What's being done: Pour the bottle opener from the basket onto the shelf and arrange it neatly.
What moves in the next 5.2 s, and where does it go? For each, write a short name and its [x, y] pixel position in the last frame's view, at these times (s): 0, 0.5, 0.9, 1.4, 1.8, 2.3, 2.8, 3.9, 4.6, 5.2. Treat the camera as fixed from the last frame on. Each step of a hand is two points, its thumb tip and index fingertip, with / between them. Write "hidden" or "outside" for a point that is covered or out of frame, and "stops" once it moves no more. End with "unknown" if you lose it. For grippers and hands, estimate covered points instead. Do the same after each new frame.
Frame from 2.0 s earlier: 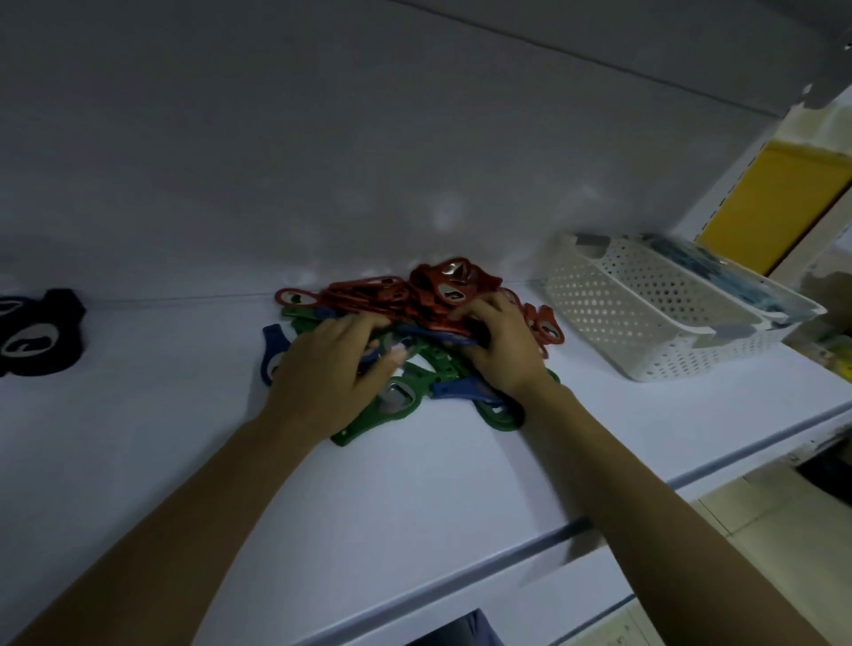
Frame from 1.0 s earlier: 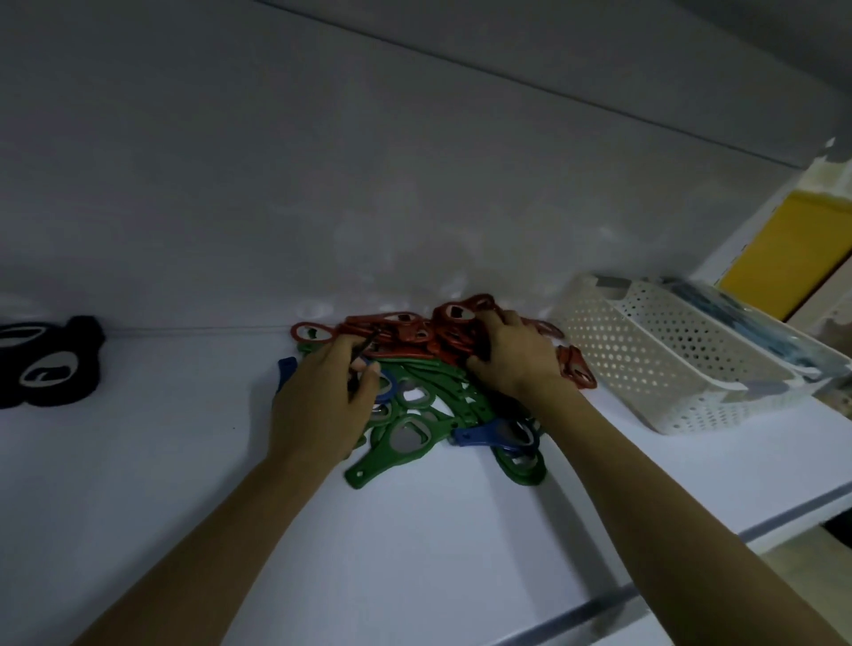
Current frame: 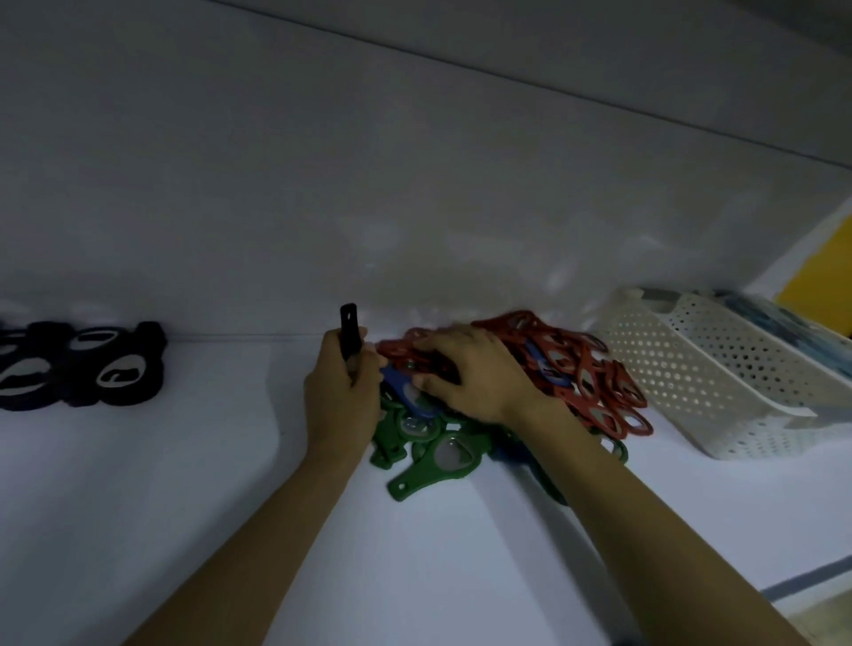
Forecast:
black bottle opener: [350, 337] [356, 332] [226, 347] [150, 342] [136, 360] [127, 364] stops
left hand: [366, 344]/[369, 338] [360, 338]/[378, 332] [218, 357]/[247, 362] [124, 405]/[90, 353] [97, 398]/[99, 371] [314, 456]/[328, 422] [389, 400]/[397, 377] [309, 341]/[323, 335] [310, 350]/[319, 343] [310, 331]/[333, 337]
right hand: [416, 375]/[416, 335] [441, 391]/[430, 368] [255, 346]/[252, 319] [165, 311]/[155, 324] [154, 329]/[153, 335] [367, 386]/[355, 388] [450, 368]/[435, 354] [354, 357]/[325, 346] [346, 372]/[369, 387] [318, 375]/[310, 383]

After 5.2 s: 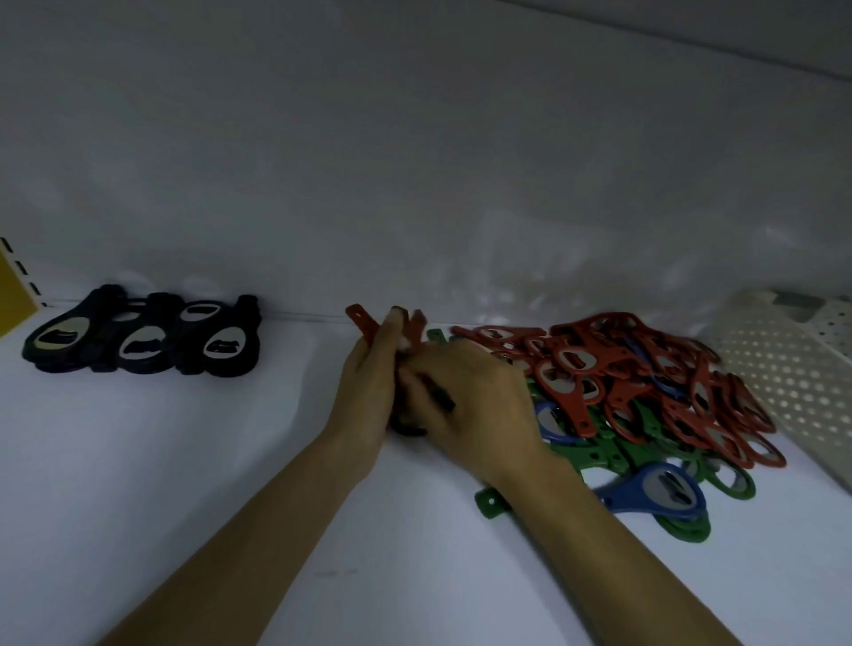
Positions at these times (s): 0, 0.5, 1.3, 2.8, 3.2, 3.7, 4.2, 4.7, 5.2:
stack of red bottle openers: [390, 338] [401, 340] [395, 348] [458, 362] [436, 395] [140, 477] [113, 473] outside outside
left hand: [403, 318]/[426, 326] [427, 352]/[418, 321] [411, 335]/[415, 324] [473, 381]/[451, 355] [442, 396]/[431, 359] [136, 416]/[179, 408] [38, 438]/[36, 371] outside outside
right hand: [412, 366]/[402, 372] [484, 350]/[486, 331] [453, 346]/[439, 334] [436, 353]/[474, 292] [434, 336]/[430, 302] [131, 368]/[158, 356] [159, 361]/[145, 386] outside outside

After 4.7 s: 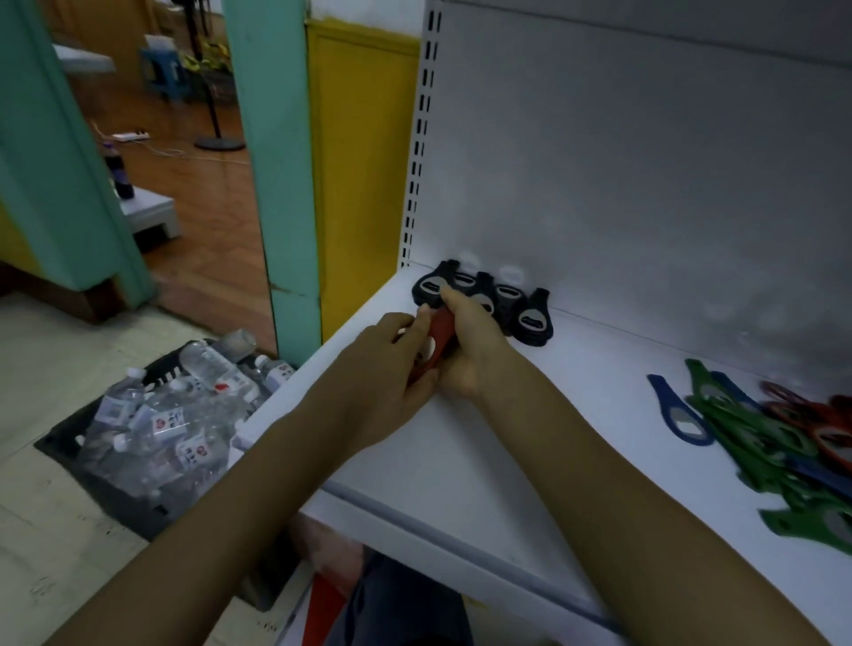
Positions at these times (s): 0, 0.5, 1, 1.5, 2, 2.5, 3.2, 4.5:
stack of red bottle openers: [433, 341] [418, 344] [413, 345] [409, 329] [402, 333] [377, 326] stops
left hand: [439, 363]/[430, 294] [419, 355]/[411, 303] [415, 349]/[400, 308] [416, 337]/[400, 283] [414, 341]/[393, 299] [483, 367]/[469, 301] outside [789, 372]/[808, 403]
right hand: [433, 287]/[406, 311] [422, 285]/[430, 330] [447, 345]/[457, 349] [426, 325]/[427, 321] [425, 334]/[420, 323] [525, 353]/[512, 324] outside outside

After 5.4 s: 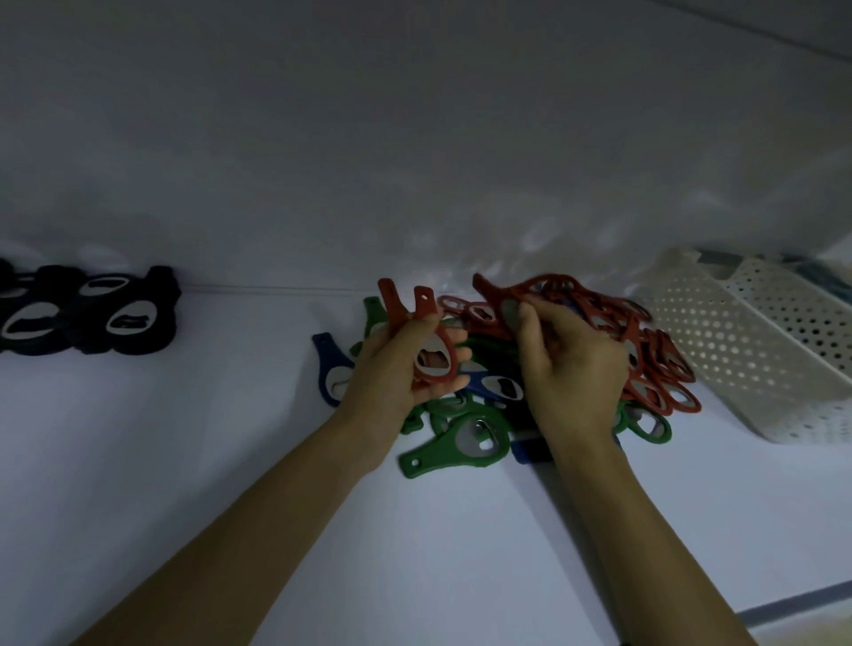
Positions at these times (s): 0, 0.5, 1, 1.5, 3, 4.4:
stack of red bottle openers: [425, 341] [409, 330] [406, 335] [418, 329] [469, 331] outside
left hand: [436, 313]/[453, 314] [432, 328]/[427, 304] [411, 312]/[421, 310] [439, 330]/[433, 304] [469, 361]/[467, 331] outside
right hand: [532, 303]/[523, 297] [518, 318]/[520, 302] [519, 302]/[515, 291] [488, 341]/[490, 299] [449, 277]/[425, 275] outside

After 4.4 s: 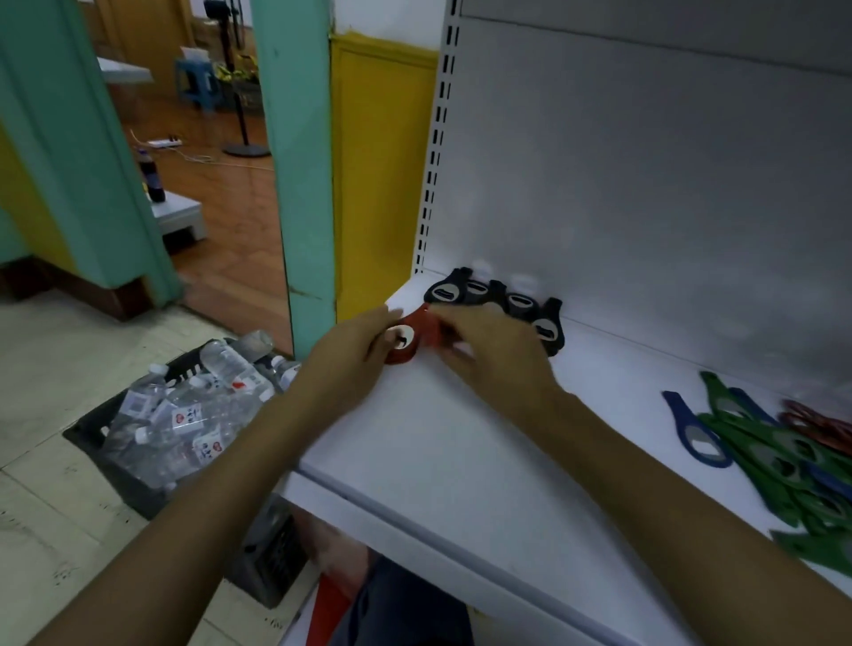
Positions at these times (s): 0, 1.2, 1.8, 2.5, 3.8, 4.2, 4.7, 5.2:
stack of red bottle openers: [409, 336] [427, 350] [428, 342] [438, 326] hidden hidden hidden hidden
left hand: [390, 327]/[399, 307] [435, 393]/[425, 316] [428, 378]/[415, 315] [528, 398]/[523, 307] outside outside outside outside
right hand: [431, 340]/[423, 312] [454, 361]/[442, 349] [456, 361]/[439, 333] [546, 385]/[547, 347] outside outside outside outside

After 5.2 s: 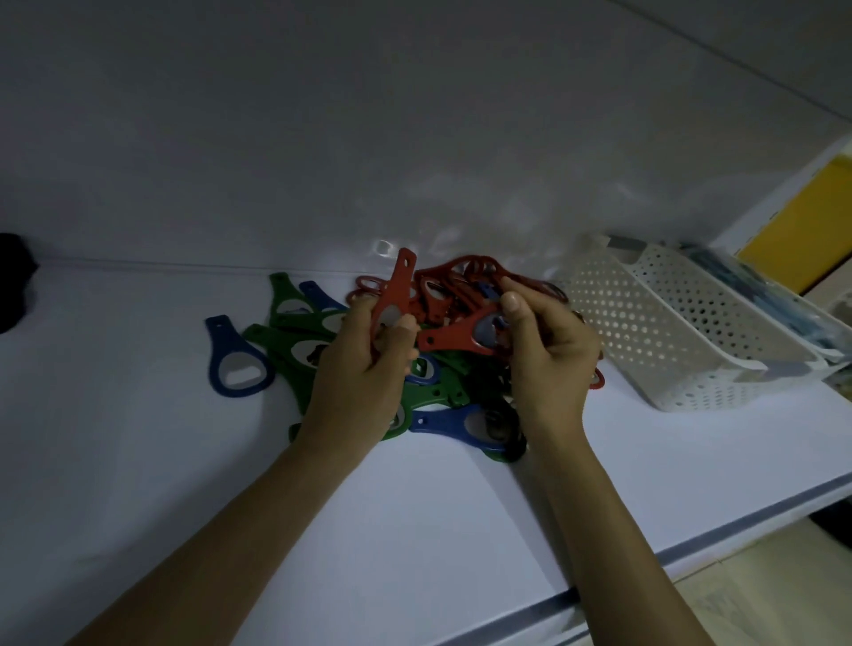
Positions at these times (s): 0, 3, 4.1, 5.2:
stack of red bottle openers: [394, 306] [418, 340] [406, 330] [423, 317]
left hand: [410, 313]/[415, 315] [437, 342]/[438, 311] [400, 305]/[428, 308] [429, 343]/[411, 307]
right hand: [513, 294]/[510, 276] [500, 356]/[510, 310] [558, 314]/[552, 303] [399, 294]/[384, 315]

